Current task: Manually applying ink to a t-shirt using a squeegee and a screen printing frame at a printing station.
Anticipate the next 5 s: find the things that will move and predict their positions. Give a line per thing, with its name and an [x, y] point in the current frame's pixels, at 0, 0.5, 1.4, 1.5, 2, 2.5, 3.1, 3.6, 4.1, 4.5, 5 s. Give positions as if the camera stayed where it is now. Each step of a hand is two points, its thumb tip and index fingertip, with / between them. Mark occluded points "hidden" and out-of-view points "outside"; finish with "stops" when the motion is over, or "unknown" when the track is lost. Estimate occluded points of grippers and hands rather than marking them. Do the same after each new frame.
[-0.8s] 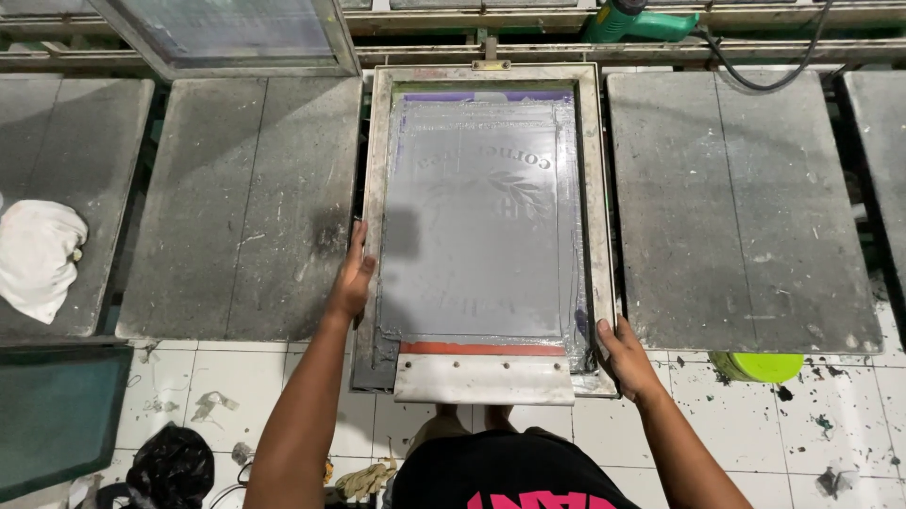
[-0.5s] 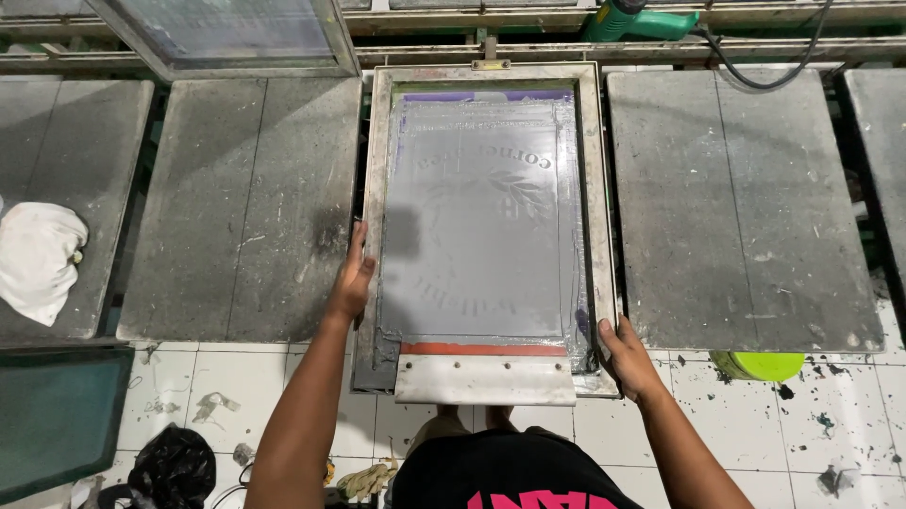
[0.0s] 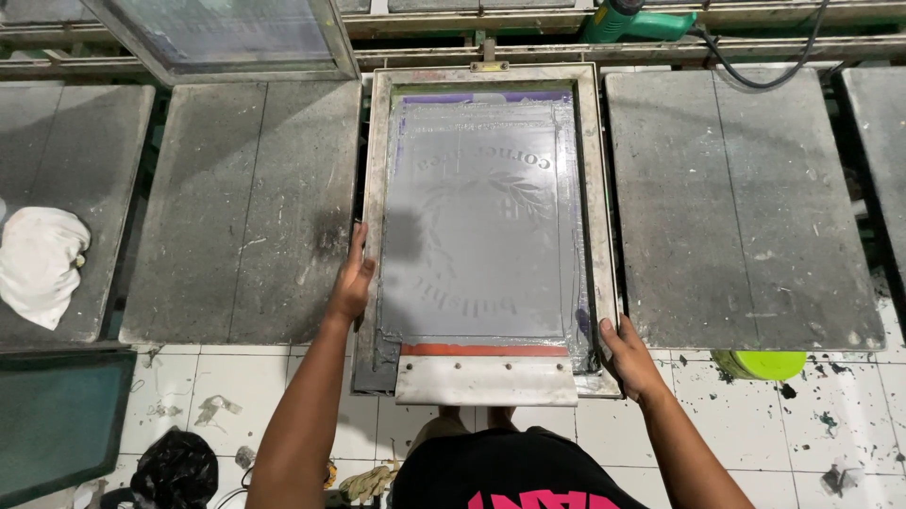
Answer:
metal screen printing frame with gray ink and squeegee: [483, 226] [484, 230] [480, 232] [480, 233] [480, 238] [341, 273] [145, 301] [136, 291] [159, 271] [164, 259] [169, 256]
left hand: [372, 255]/[365, 225] [370, 253]/[365, 223] [353, 254]/[361, 220] [347, 253]/[360, 218] [331, 284]/[343, 231] [185, 350]/[208, 285] outside/[29, 305] outside/[30, 288] [15, 311]/[57, 261] [20, 300]/[64, 254] [69, 280]/[89, 251]
right hand: [616, 323]/[619, 316] [617, 324]/[621, 317] [623, 324]/[624, 315] [622, 327]/[622, 317] [611, 348]/[639, 323] [489, 379]/[509, 344] [281, 413]/[322, 372] [270, 399]/[313, 363] [285, 373]/[323, 339] [280, 369]/[328, 333] [269, 350]/[321, 325]

